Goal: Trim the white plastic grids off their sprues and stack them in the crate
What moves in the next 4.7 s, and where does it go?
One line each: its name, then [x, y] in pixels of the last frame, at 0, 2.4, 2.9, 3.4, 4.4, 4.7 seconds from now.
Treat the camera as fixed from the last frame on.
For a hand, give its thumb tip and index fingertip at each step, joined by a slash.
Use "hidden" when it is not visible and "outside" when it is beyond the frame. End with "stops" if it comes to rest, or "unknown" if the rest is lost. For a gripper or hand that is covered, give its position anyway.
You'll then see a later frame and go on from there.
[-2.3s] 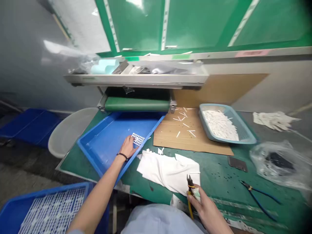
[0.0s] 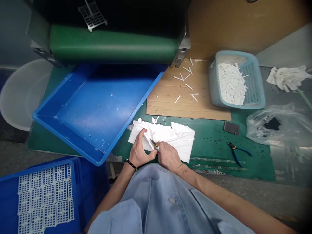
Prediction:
white plastic grid: [92, 16] [92, 16] [91, 33] [110, 103] [144, 138] [144, 139]
yellow-handled cutters: [156, 146] [164, 149] [174, 151] [185, 152] [151, 143] [151, 143]
left hand: [153, 151]/[144, 129] [82, 94]/[67, 75] [89, 51]/[79, 36] [110, 117]/[101, 94] [149, 147]/[138, 128] [150, 147]/[137, 127]
right hand: [159, 150]/[157, 147] [163, 155]/[163, 147] unknown

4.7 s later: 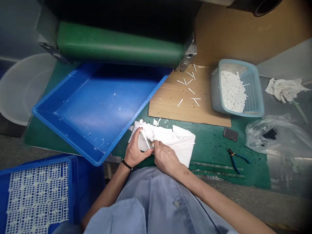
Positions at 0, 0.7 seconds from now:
left hand: [151, 149]/[140, 128] [144, 148]/[133, 130]

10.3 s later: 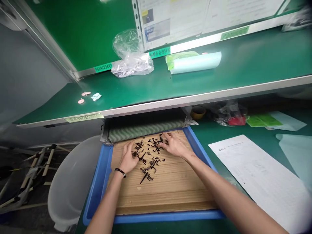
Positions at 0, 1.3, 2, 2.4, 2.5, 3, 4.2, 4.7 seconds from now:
bunch of black plastic sprues: [149, 158] [150, 165] [152, 169] [88, 165] [81, 163] [87, 188] [87, 188] hidden
left hand: [135, 156]/[134, 143] [142, 180]/[142, 172] [139, 187]/[140, 176] [77, 185]/[75, 173] [69, 183]/[64, 173] [80, 194]/[83, 184] [60, 197]/[60, 191] [144, 154]/[147, 152]
right hand: [161, 143]/[163, 133] [151, 174]/[147, 159] [143, 183]/[143, 167] [66, 194]/[67, 165] [62, 182]/[62, 161] [106, 163]/[108, 157] [112, 176]/[110, 172] [179, 144]/[179, 143]

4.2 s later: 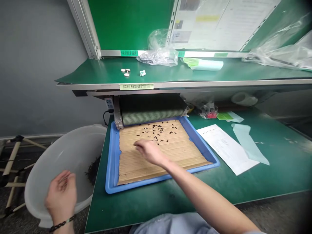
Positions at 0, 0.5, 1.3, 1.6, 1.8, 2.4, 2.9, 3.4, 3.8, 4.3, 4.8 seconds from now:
handful of small black plastic parts: hidden hidden hidden hidden hidden [160, 133] [159, 133] [158, 133] [153, 132] [148, 131] hidden
left hand: [80, 172]/[74, 169] [154, 135]/[156, 134] [159, 136]/[158, 138] [161, 134]/[159, 132] [160, 134]/[161, 135] [160, 132]/[161, 131] [161, 136]/[162, 137] [159, 131]/[160, 132] [163, 138]/[163, 139] [149, 128]/[149, 126] [140, 137]/[140, 135]
right hand: [138, 147]/[134, 146] [180, 128]/[179, 128] [173, 129]/[170, 130] [167, 130]/[165, 131] [167, 131]/[165, 133] [170, 126]/[166, 126] [166, 135]/[164, 137] [165, 136]/[164, 138] [173, 124]/[172, 126] [163, 131]/[161, 133] [152, 140]/[151, 141]

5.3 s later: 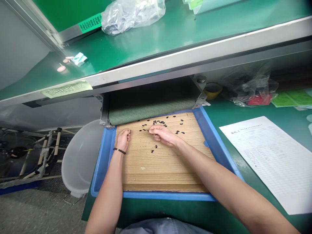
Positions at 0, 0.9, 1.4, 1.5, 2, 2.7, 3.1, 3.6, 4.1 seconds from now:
handful of small black plastic parts: hidden hidden [136, 131] [138, 131] [144, 130] [153, 130] [151, 128] hidden hidden
left hand: [130, 132]/[130, 132] [144, 130]/[145, 131] [137, 129]/[137, 128] [138, 129]/[138, 127] [161, 129]/[162, 129] [156, 126]/[154, 126] [153, 126]/[155, 124] [158, 123]/[160, 121] [156, 120]/[155, 123]
right hand: [148, 134]/[149, 136] [155, 128]/[153, 128] [155, 127]/[154, 128] [156, 124]/[156, 126] [167, 116]/[165, 119] [163, 123]/[162, 123] [163, 122]/[163, 123] [164, 124]/[163, 125] [169, 122]/[168, 123]

